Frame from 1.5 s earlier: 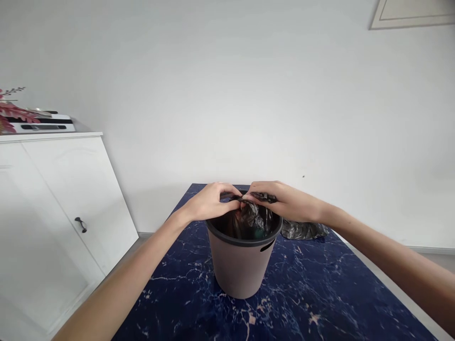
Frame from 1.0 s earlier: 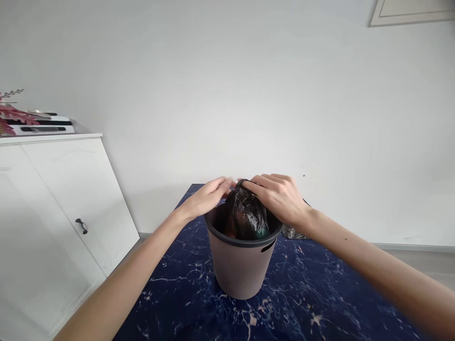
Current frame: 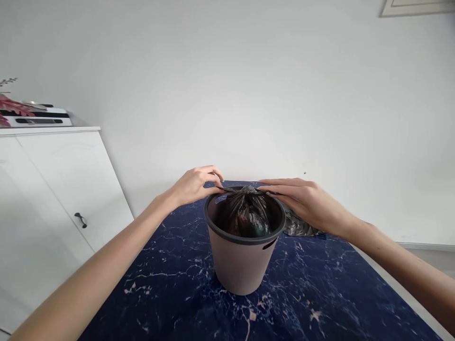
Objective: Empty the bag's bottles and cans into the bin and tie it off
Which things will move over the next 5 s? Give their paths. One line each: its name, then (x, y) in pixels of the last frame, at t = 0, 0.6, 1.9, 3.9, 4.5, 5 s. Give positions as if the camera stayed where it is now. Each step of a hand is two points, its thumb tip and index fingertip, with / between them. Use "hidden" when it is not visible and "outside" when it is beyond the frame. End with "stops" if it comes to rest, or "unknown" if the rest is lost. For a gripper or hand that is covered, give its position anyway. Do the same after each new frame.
filled black trash bag: (246, 214) (248, 214) (244, 213) (352, 268) stops
left hand: (224, 191)/(222, 192) (238, 187)/(229, 190) (237, 217)/(228, 177) (226, 221)/(196, 188) (191, 217)/(190, 219) (200, 228)/(197, 228)
right hand: (274, 195)/(258, 190) (267, 180)/(256, 196) (246, 202)/(252, 207) (444, 277)/(449, 268) (263, 235)/(274, 227) (265, 234)/(264, 228)

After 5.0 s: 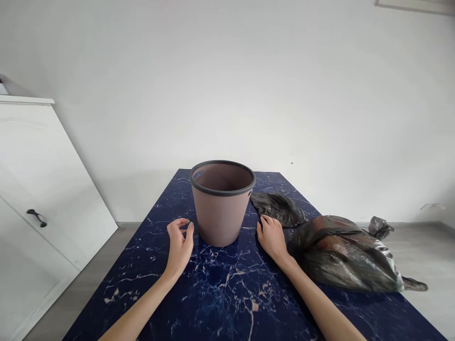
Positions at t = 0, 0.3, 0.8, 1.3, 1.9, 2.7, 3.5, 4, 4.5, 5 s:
empty black bin liner: (279, 208) (279, 208) (265, 224) (255, 229) (260, 223) (243, 258) (256, 280) (289, 296) (282, 292) (258, 293)
left hand: (192, 222)/(188, 222) (195, 227)/(192, 225) (211, 240)/(214, 242) (219, 254)/(223, 258) (218, 252)/(222, 256) (225, 245)/(225, 250) (229, 244)/(223, 258) (228, 252)/(226, 260) (203, 229)/(204, 251) (209, 242)/(209, 245)
right hand: (259, 224)/(257, 218) (264, 216)/(258, 210) (251, 228)/(248, 230) (262, 225)/(264, 218) (277, 208)/(273, 210) (259, 309)/(230, 287) unknown

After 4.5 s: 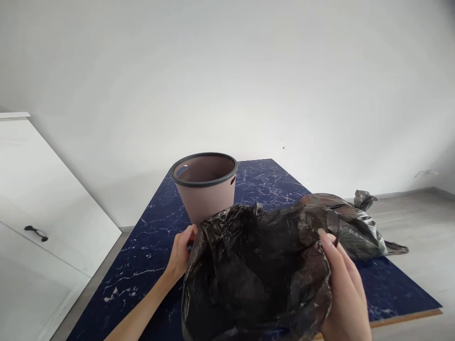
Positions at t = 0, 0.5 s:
empty black bin liner: (256, 273) (231, 276)
left hand: (191, 225)/(194, 245) (193, 236)/(195, 238)
right hand: (318, 248)/(304, 231) (262, 238)/(272, 265)

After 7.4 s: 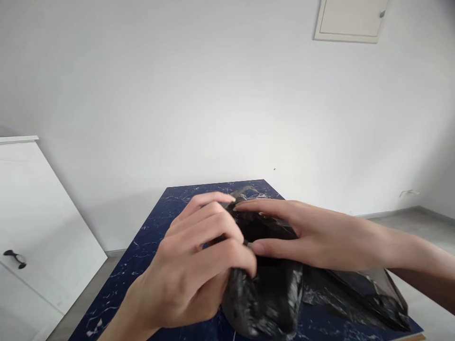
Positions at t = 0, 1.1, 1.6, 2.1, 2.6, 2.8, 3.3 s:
mauve plastic bin with dark rim: hidden (260, 263) (260, 263) (260, 263) (260, 263) (260, 263) (249, 249)
empty black bin liner: (274, 275) (264, 271) (268, 267) (264, 264) (262, 265) (261, 265) (250, 247)
left hand: (227, 245)/(252, 276) (206, 212)/(215, 208) (224, 199)/(228, 201) (233, 194)/(230, 204) unknown
right hand: (252, 246)/(232, 212) (317, 287)/(300, 279) (290, 206)/(283, 210) (297, 196)/(301, 210) (296, 214)/(296, 214) (308, 231)/(297, 202) (262, 263)/(271, 246)

